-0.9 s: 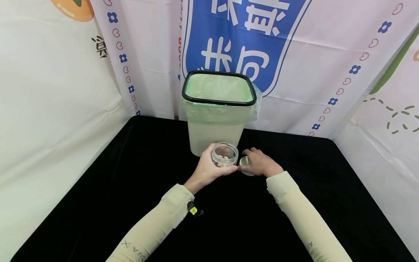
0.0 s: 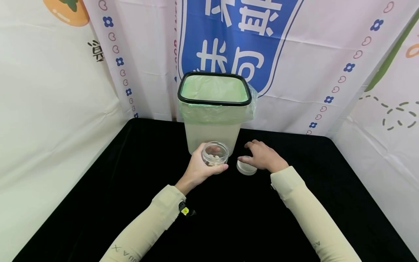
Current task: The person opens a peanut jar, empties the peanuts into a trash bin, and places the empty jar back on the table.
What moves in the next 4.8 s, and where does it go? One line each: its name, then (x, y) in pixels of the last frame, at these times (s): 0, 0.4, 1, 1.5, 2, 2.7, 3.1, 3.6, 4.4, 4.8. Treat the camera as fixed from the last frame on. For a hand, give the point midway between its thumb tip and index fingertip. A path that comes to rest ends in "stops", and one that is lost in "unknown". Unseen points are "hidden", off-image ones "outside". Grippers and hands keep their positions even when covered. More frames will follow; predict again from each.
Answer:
clear plastic jar: (215, 155) (210, 154) (201, 154) (192, 153) (185, 149) (176, 140) (170, 130) (160, 115) (153, 89) (155, 80)
left hand: (216, 154) (212, 154) (203, 154) (194, 153) (187, 147) (178, 139) (172, 130) (162, 114) (157, 91) (158, 81)
right hand: (236, 152) (238, 148) (241, 142) (245, 136) (248, 128) (249, 115) (248, 105) (249, 98) (248, 91) (243, 90)

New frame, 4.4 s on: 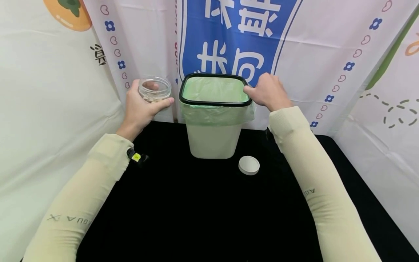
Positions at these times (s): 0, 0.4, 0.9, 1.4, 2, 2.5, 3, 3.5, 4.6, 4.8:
clear plastic jar: (155, 91) (157, 82) (158, 76) (163, 72) (164, 71) (167, 71) (169, 71) (173, 71) (181, 70) (182, 70)
left hand: (158, 93) (159, 83) (159, 76) (163, 72) (164, 72) (165, 72) (167, 71) (170, 72) (175, 71) (175, 72)
right hand: (248, 92) (243, 91) (242, 94) (245, 98) stops

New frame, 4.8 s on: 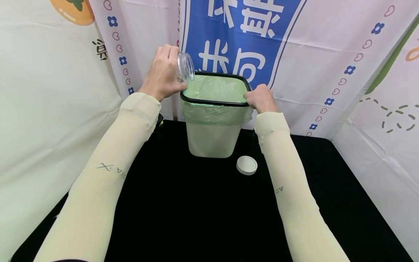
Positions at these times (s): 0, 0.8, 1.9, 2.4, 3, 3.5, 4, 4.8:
clear plastic jar: (184, 68) (187, 67) (194, 70) (196, 71) (199, 74) (202, 77) stops
left hand: (177, 70) (179, 68) (182, 67) (182, 66) (187, 68) (191, 67) stops

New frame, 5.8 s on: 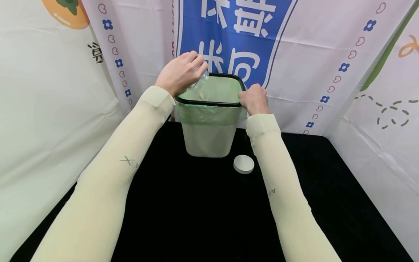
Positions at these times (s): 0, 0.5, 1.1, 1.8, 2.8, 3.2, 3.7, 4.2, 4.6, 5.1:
clear plastic jar: (200, 79) (201, 80) (202, 80) (203, 80) (199, 79) (197, 77) (194, 75) (192, 73) (191, 73) (188, 73)
left hand: (189, 67) (192, 67) (193, 67) (194, 67) (188, 67) (185, 68) (183, 71) (180, 71) (180, 73) (180, 75)

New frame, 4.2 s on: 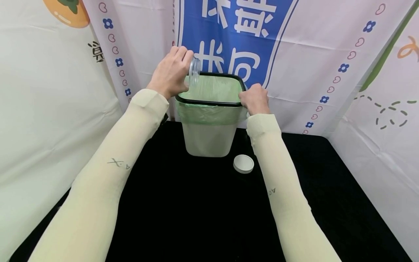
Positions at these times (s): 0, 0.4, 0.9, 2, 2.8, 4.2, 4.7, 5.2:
clear plastic jar: (193, 73) (191, 73) (189, 73) (185, 68) (184, 71) (197, 95) (192, 109) (188, 115)
left hand: (181, 70) (180, 73) (181, 74) (180, 69) (182, 72) (199, 96) (195, 109) (190, 116)

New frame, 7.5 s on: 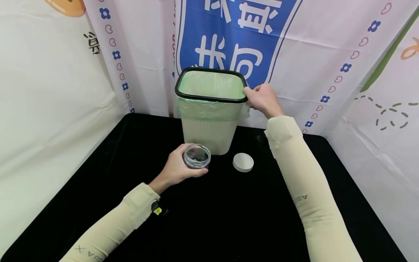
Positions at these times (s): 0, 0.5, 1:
clear plastic jar: (196, 157) (198, 161) (206, 164)
left hand: (197, 158) (199, 161) (205, 165)
right hand: (244, 97) (242, 99) (251, 107)

